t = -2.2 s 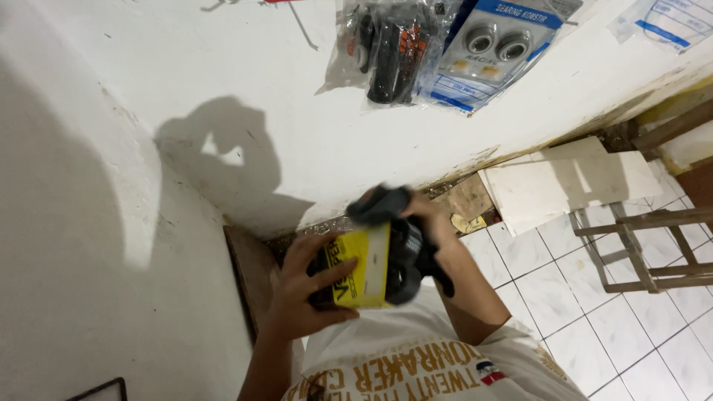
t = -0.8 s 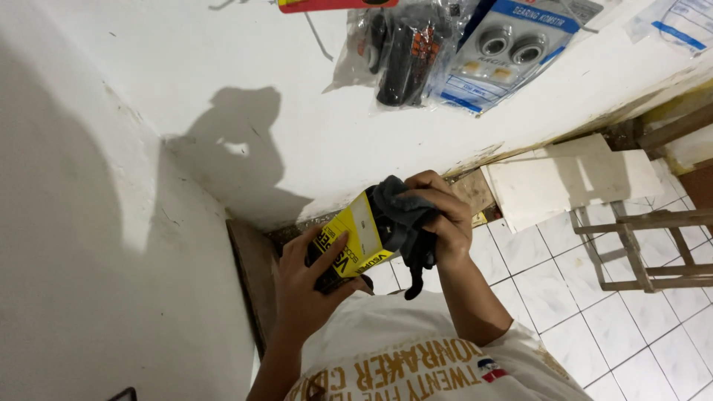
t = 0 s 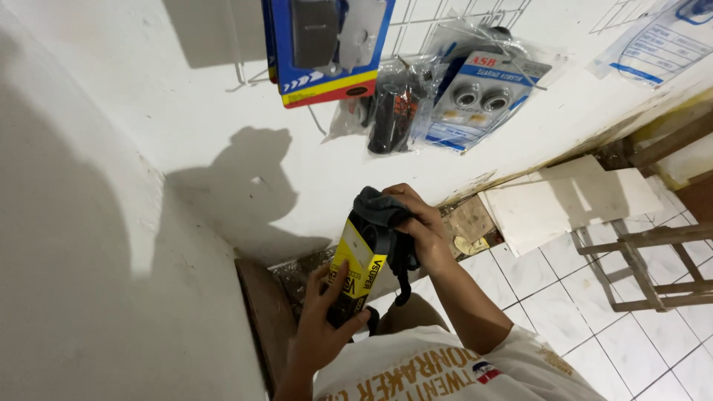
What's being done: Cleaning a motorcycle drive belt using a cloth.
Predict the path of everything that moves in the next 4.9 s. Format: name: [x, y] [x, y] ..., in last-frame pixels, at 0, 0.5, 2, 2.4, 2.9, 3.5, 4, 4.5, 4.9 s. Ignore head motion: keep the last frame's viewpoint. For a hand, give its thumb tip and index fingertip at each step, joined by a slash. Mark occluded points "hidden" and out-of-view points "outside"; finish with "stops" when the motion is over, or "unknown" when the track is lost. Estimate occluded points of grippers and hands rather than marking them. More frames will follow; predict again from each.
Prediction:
black drive belt in yellow sleeve: [359, 265] [349, 248] [348, 248] [352, 248] [358, 249] [348, 241] [352, 245] [351, 245] [338, 236]
dark grey cloth: [384, 215] [399, 199] [365, 249] [372, 236] [385, 230] [369, 257] [388, 224] [396, 203] [355, 304]
left hand: [366, 314]/[344, 263] [356, 295]/[337, 240] [369, 316]/[337, 239] [367, 318]/[334, 234] [368, 319]/[341, 236] [359, 308]/[331, 233] [362, 314]/[337, 238] [357, 312]/[336, 237] [359, 300]/[318, 230]
right hand: [402, 229]/[379, 208] [414, 216]/[399, 185] [381, 264]/[372, 235] [382, 255]/[370, 223] [395, 246]/[390, 213] [376, 270]/[380, 240] [389, 248]/[390, 217] [397, 222]/[401, 190] [360, 326]/[353, 303]

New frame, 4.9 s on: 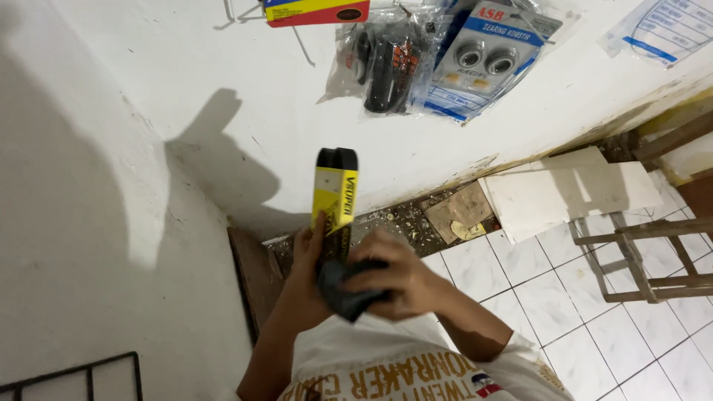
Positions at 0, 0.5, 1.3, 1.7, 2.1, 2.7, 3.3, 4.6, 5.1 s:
black drive belt in yellow sleeve: [334, 221] [334, 222] [355, 237] [332, 224] [339, 224] [335, 223] [335, 221] [338, 221] [356, 234]
dark grey cloth: [351, 288] [351, 301] [407, 195] [349, 293] [354, 257] [354, 289] [350, 271] [355, 270] [384, 222]
left hand: [356, 286]/[315, 215] [355, 285]/[314, 215] [355, 309]/[344, 228] [354, 283]/[314, 217] [360, 294]/[325, 217] [360, 275]/[315, 216] [363, 282]/[317, 216] [366, 292]/[319, 217] [356, 301]/[344, 225]
right hand: [356, 310]/[348, 287] [363, 318]/[350, 292] [402, 230]/[409, 195] [356, 316]/[342, 293] [370, 264]/[364, 236] [361, 315]/[346, 293] [355, 301]/[341, 277] [363, 284]/[357, 253] [385, 255]/[378, 217]

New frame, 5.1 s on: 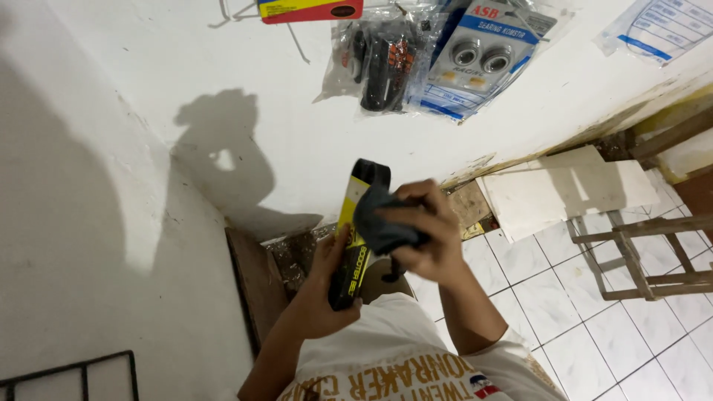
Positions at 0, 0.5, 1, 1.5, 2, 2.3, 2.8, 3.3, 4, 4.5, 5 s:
dark grey cloth: [384, 222] [409, 177] [374, 230] [392, 203] [353, 243] [374, 214] [374, 210] [391, 199] [406, 192] [399, 206] [382, 224]
left hand: [356, 301]/[344, 225] [346, 320]/[360, 254] [348, 299]/[352, 255] [352, 296]/[349, 247] [350, 292]/[338, 242] [350, 293]/[341, 242] [351, 292]/[341, 243] [346, 292]/[339, 241] [351, 293]/[343, 240] stops
right hand: [386, 255]/[378, 217] [411, 189]/[412, 164] [373, 269]/[369, 231] [390, 218]/[401, 192] [364, 271]/[362, 229] [375, 237]/[384, 200] [364, 251]/[368, 216] [391, 217]/[404, 191] [403, 221]/[408, 192] [405, 225]/[413, 191] [381, 254]/[384, 220]

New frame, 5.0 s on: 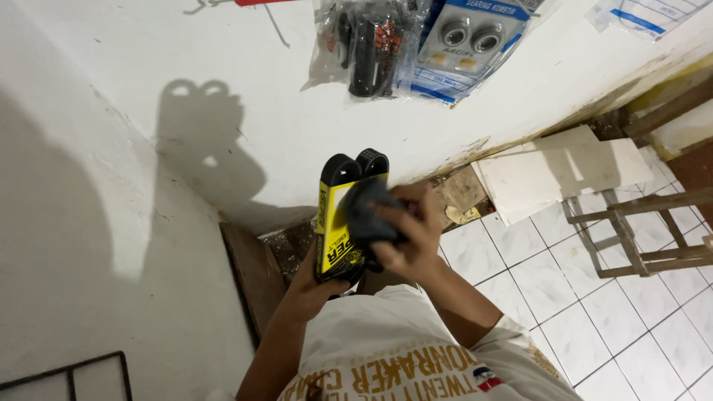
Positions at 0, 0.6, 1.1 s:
dark grey cloth: [371, 214] [379, 191] [345, 229]
right hand: [371, 244]/[373, 210] [376, 210]/[382, 183] [356, 253]/[358, 215]

